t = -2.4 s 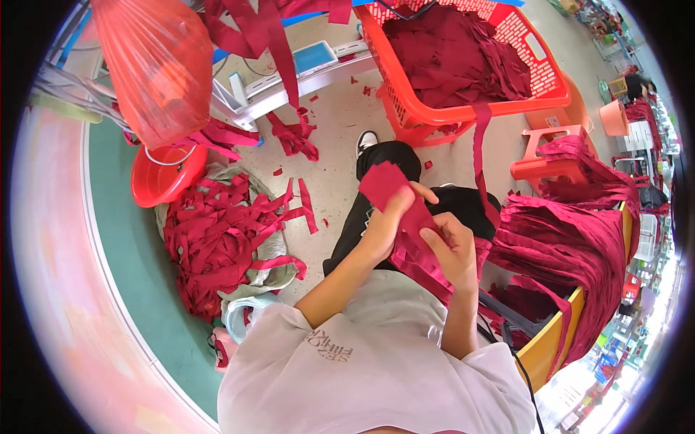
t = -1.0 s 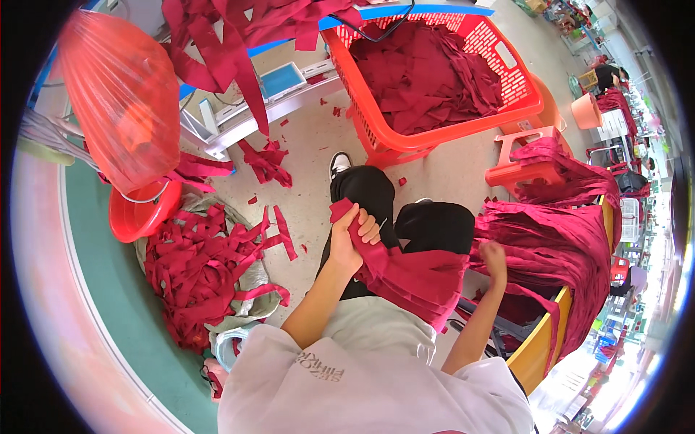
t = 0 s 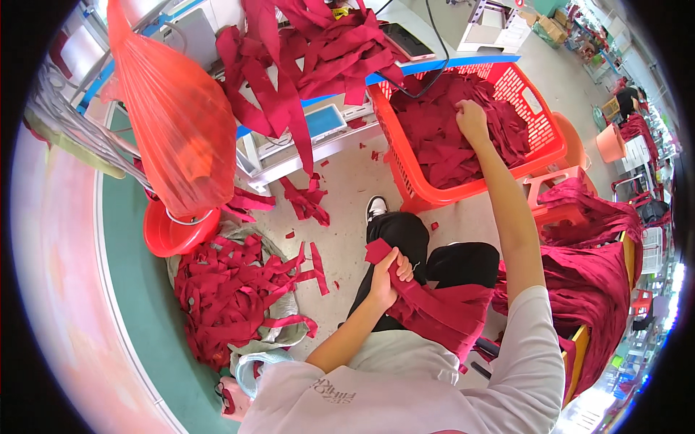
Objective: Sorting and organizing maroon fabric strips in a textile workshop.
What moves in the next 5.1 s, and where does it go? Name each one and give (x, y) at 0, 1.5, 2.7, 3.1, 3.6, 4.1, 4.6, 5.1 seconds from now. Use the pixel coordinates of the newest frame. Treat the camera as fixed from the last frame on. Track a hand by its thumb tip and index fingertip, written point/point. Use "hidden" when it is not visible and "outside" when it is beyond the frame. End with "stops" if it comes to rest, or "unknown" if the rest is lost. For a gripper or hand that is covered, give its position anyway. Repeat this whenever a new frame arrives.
bundle of maroon fabric strips: (429, 307) (432, 313) (429, 318) (430, 314) (427, 319) (428, 305) (412, 307) (436, 310)
maroon fabric strip: hidden (443, 101) (461, 230) (456, 235) (459, 257) (491, 273) (532, 344) hidden
left hand: (394, 250)/(397, 265) (399, 253)/(401, 268) (415, 273)/(427, 265) (402, 263)/(430, 261) (405, 266)/(427, 271) (357, 242)/(362, 265) (299, 244)/(306, 258) (399, 246)/(400, 265)
right hand: (456, 109)/(456, 104) (448, 88)/(440, 87) (434, 284)/(429, 274) (431, 288)/(430, 280) (424, 302)/(433, 296) (477, 306)/(478, 291) (585, 325)/(588, 323) (487, 186)/(485, 176)

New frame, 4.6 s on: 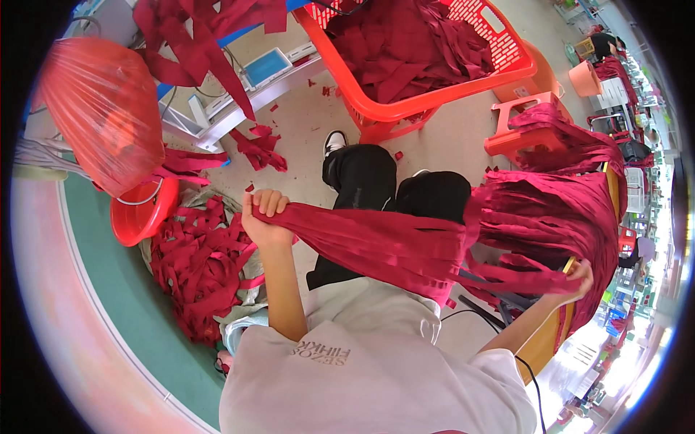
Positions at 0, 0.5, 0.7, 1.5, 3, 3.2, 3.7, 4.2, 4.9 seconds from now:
bundle of maroon fabric strips: (380, 244) (407, 245) (407, 245) (411, 246) (452, 250) (447, 244) (407, 249) (413, 247) (405, 258)
maroon fabric strip: hidden hidden (404, 73) outside (377, 215) (374, 218) (411, 228) (418, 229) (421, 230)
left hand: (247, 191)/(256, 204) (357, 177)/(360, 197) (354, 176)/(358, 196) (360, 176)/(372, 193) (359, 171)/(356, 187) (352, 176)/(356, 186) (404, 200)/(404, 205) (392, 190)/(413, 200) (403, 193)/(413, 201)
right hand: (576, 261)/(579, 259) (451, 102)/(446, 91) (414, 68)/(410, 58) (561, 35)/outside (390, 233)/(397, 228) (388, 240)/(395, 236) (422, 249)/(432, 249) (428, 249)/(426, 252) (438, 246)/(434, 247)

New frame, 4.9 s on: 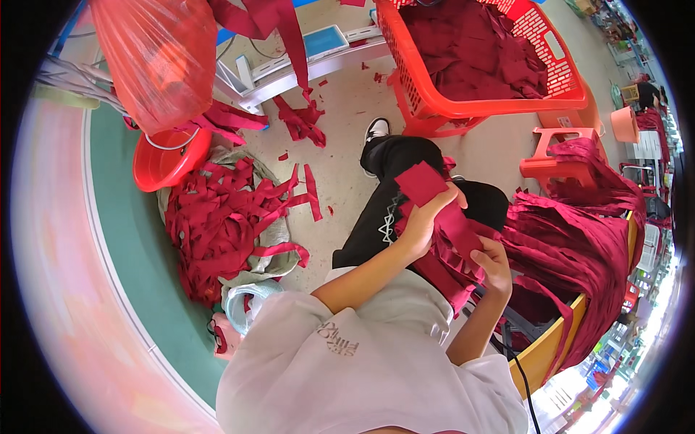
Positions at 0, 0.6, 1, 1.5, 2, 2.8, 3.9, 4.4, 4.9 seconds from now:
bundle of maroon fabric strips: (440, 255) (450, 238) (439, 230) (446, 244) (441, 241) (445, 241) (443, 243) (446, 272) (469, 244)
maroon fabric strip: (458, 231) (466, 233) (473, 295) hidden hidden hidden hidden hidden hidden
maroon fabric strip: hidden hidden hidden hidden hidden (517, 48) (610, 142) (465, 218) (430, 241)
left hand: (452, 190)/(458, 201) (378, 151)/(379, 178) (350, 141)/(352, 163) (394, 165)/(396, 185) (392, 167)/(395, 187) (398, 167)/(403, 187) (405, 165)/(410, 186) (453, 162)/(477, 204) (428, 168)/(423, 186)
right hand: (470, 251)/(465, 251) (477, 270)/(478, 263) (467, 317)/(466, 315) (532, 157)/(530, 154) (508, 79)/(511, 71) (516, 59)/(518, 58) unknown

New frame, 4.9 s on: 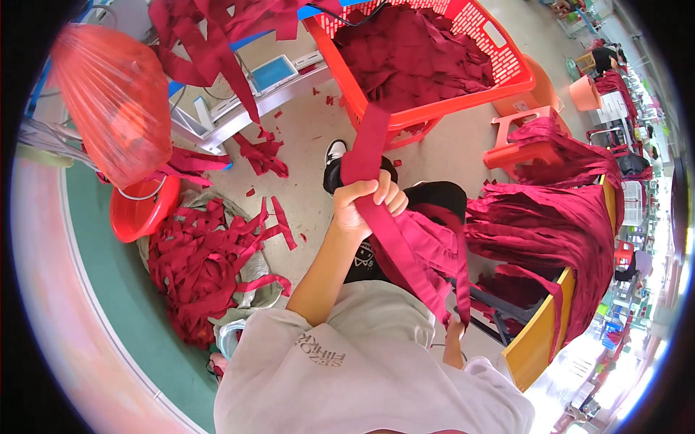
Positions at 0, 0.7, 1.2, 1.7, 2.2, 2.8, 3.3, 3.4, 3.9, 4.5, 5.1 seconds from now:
bundle of maroon fabric strips: (424, 247) (395, 255) (394, 263) (399, 253) (408, 251) (415, 250) (418, 273) (415, 281) (425, 248) (416, 248) (410, 252)
maroon fabric strip: (400, 250) (409, 258) (408, 235) (419, 238) hidden hidden hidden hidden hidden hidden hidden
maroon fabric strip: hidden hidden hidden hidden (407, 88) outside (430, 201) (439, 238) (414, 250) (415, 257) (407, 251)
left hand: (369, 184)/(369, 202) (400, 198)/(404, 204) (378, 194)/(382, 204) (339, 178)/(345, 203) (358, 186)/(362, 204) (365, 184)/(372, 202) (408, 172)/(468, 192) (413, 183)/(451, 200) (387, 193)/(385, 212) (384, 192)/(383, 207) (384, 184)/(386, 188)
right hand: (451, 316)/(450, 322) (404, 242)/(409, 235) (436, 248)/(439, 247) (453, 229)/(456, 238) (416, 84)/(429, 79) (579, 0)/outside (540, 324)/(529, 322) (492, 301)/(489, 302) (457, 304)/(453, 308) (463, 314)/(460, 315) (430, 280)/(435, 271)

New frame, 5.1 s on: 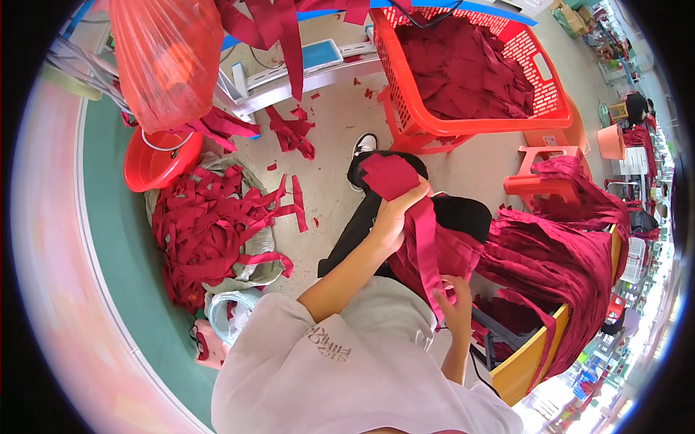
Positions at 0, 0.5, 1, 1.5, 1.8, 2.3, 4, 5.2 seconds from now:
bundle of maroon fabric strips: (434, 255) (421, 255) (425, 255) (429, 258) (427, 255) (424, 252) (416, 260) (422, 253)
maroon fabric strip: (427, 255) (436, 242) (437, 244) hidden hidden hidden hidden hidden
maroon fabric strip: hidden hidden hidden hidden hidden (434, 55) (437, 174) hidden
left hand: (424, 184)/(424, 188) (417, 179)/(414, 191) (406, 179)/(412, 196) (388, 188)/(387, 203) (386, 187)/(386, 201) (382, 184)/(383, 198) (389, 195)/(405, 204) (376, 182)/(376, 195)
right hand: (439, 288)/(446, 280) (467, 297)/(465, 292) (470, 296)/(464, 294) (482, 161)/(478, 156) (427, 78)/(425, 71) (443, 54)/(435, 51) (425, 235)/(424, 228) (474, 265)/(473, 266)

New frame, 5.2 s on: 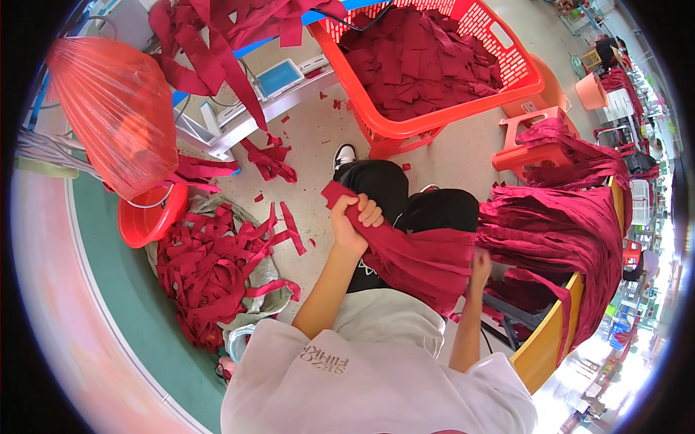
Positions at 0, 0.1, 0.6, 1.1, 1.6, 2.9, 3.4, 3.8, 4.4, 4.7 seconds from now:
bundle of maroon fabric strips: (413, 258) (413, 259) (400, 250) (398, 250) (403, 266) (401, 264) (404, 255) (407, 255) (405, 250) (402, 249)
maroon fabric strip: hidden hidden (444, 33) (451, 45) (418, 184) (394, 187) (505, 227) hidden hidden hidden
left hand: (352, 198)/(355, 210) (357, 196)/(360, 208) (334, 201)/(339, 214) (329, 197)/(335, 209) (369, 239)/(393, 214) (361, 215)/(376, 219) (312, 203)/(317, 214) (329, 197)/(334, 208) stops
right hand: (476, 253)/(475, 253) (495, 204)/(493, 204) (440, 37)/(454, 35) (461, 21)/(455, 21) (434, 253)/(438, 251) (390, 259)/(398, 252) (488, 291)/(495, 290) (474, 256)/(475, 241) (406, 55)/(405, 49) (424, 50)/(417, 46)

